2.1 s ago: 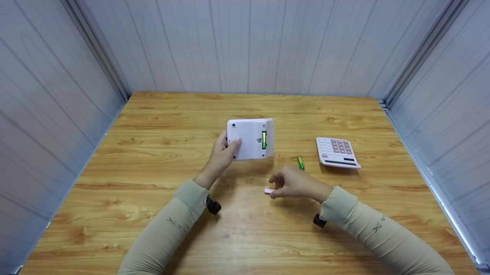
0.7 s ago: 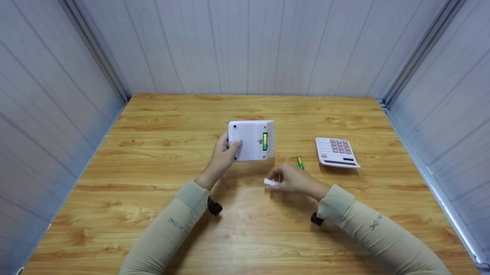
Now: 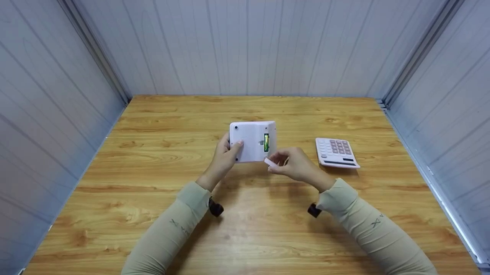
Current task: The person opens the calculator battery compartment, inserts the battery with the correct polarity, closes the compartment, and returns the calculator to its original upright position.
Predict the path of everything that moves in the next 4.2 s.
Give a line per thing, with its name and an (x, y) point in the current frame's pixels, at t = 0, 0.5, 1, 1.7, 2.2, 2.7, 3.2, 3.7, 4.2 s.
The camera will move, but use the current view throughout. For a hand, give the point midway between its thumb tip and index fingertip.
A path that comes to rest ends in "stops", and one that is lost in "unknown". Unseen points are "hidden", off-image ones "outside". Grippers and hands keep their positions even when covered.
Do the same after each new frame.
small pink battery cover: (271, 163) (273, 149) (274, 143) (273, 143) (271, 144) stops
right hand: (266, 165) (269, 151) (270, 142) (268, 140) (269, 141) (270, 142) (273, 140) stops

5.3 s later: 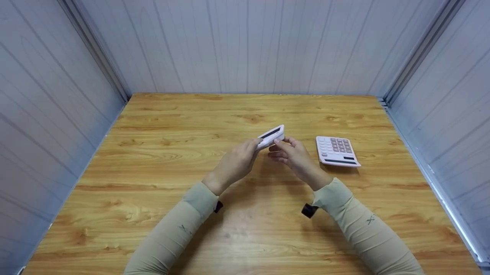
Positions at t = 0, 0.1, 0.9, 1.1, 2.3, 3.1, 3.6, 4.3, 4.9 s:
pink calculator: (267, 140) (267, 140) (267, 145) (267, 145) (266, 145) (259, 145) (248, 145) (234, 147) (229, 151)
left hand: (257, 145) (258, 146) (265, 154) (264, 154) (251, 151) (243, 154) (231, 155) (219, 157) (213, 159)
right hand: (271, 140) (272, 139) (277, 142) (277, 142) (280, 142) (274, 142) (264, 141) (250, 144) (244, 149)

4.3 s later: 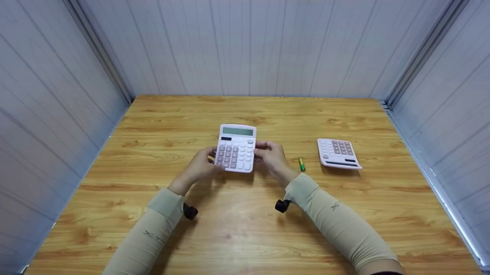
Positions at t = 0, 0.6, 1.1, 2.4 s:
pink calculator: (235, 148) (230, 152) (229, 155) (229, 156)
right hand: (251, 146) (245, 150) (243, 153) (260, 142)

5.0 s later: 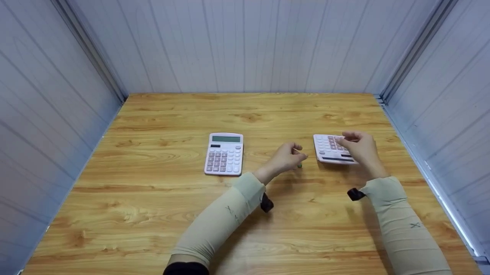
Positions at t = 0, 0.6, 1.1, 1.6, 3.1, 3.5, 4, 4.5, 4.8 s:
pink calculator: (335, 150) (335, 150) (335, 150) (334, 149) (323, 136) (316, 134) (308, 129) (303, 123) (298, 124)
left hand: (302, 150) (319, 156) (327, 161) (323, 159) (305, 143) (296, 141) (289, 136) (284, 125) (276, 121)
right hand: (337, 135) (350, 145) (352, 152) (350, 154) (338, 140) (330, 140) (322, 137) (313, 135) (304, 137)

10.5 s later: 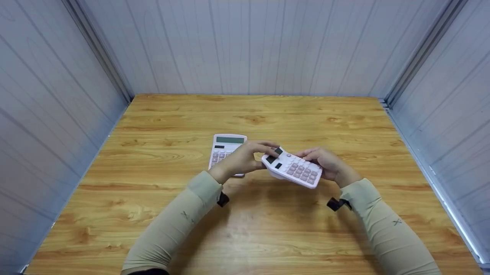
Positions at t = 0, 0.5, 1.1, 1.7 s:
pink calculator: (293, 168) (302, 175) (307, 174) (294, 153)
left hand: (273, 161) (280, 171) (285, 175) (277, 154)
right hand: (296, 156) (296, 162) (301, 143) (314, 142)

